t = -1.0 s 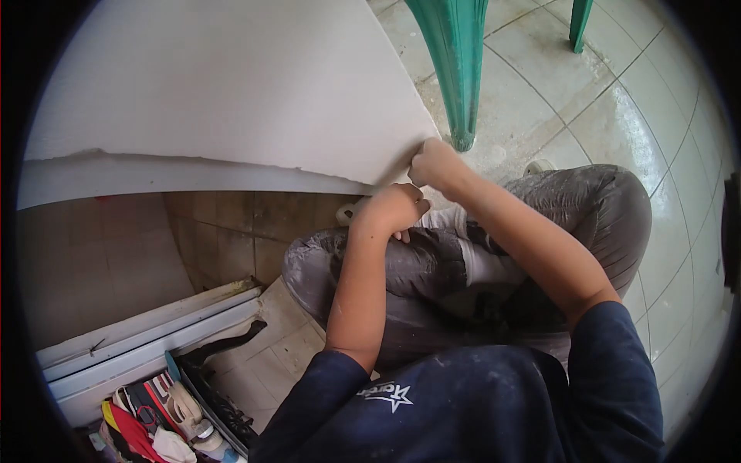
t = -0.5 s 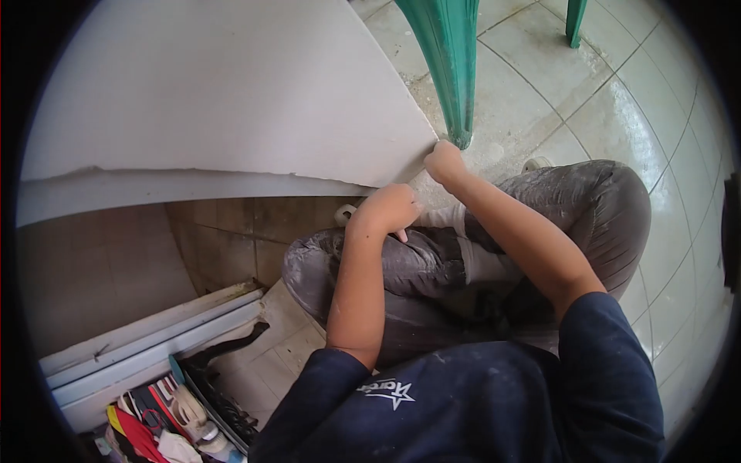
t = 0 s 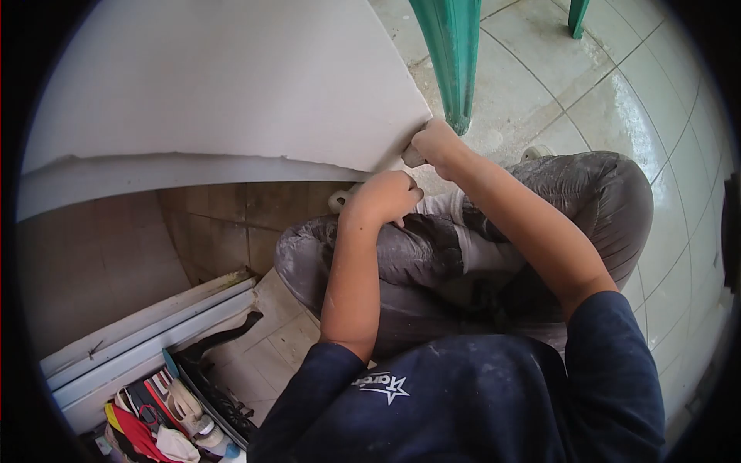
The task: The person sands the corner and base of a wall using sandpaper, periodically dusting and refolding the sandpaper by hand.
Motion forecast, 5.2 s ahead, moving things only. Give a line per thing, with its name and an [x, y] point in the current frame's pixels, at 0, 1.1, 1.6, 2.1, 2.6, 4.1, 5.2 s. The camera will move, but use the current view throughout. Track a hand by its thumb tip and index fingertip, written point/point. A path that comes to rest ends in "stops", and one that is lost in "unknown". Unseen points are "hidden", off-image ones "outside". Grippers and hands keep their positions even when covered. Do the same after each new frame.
dusty gray folded sandpaper: [412, 156] hidden hidden hidden [392, 176] [453, 139] [411, 158]
left hand: [417, 194]/[409, 206] [433, 208]/[425, 214] [433, 216]/[429, 220] [442, 222]/[443, 223] [438, 226]/[441, 233] [480, 167]/[486, 145] [404, 148]/[406, 144]
right hand: [410, 150]/[408, 147] [398, 157]/[401, 154] [389, 161]/[386, 160] [399, 164]/[397, 162] [393, 173]/[391, 173] [464, 144]/[450, 136] [489, 182]/[500, 164]

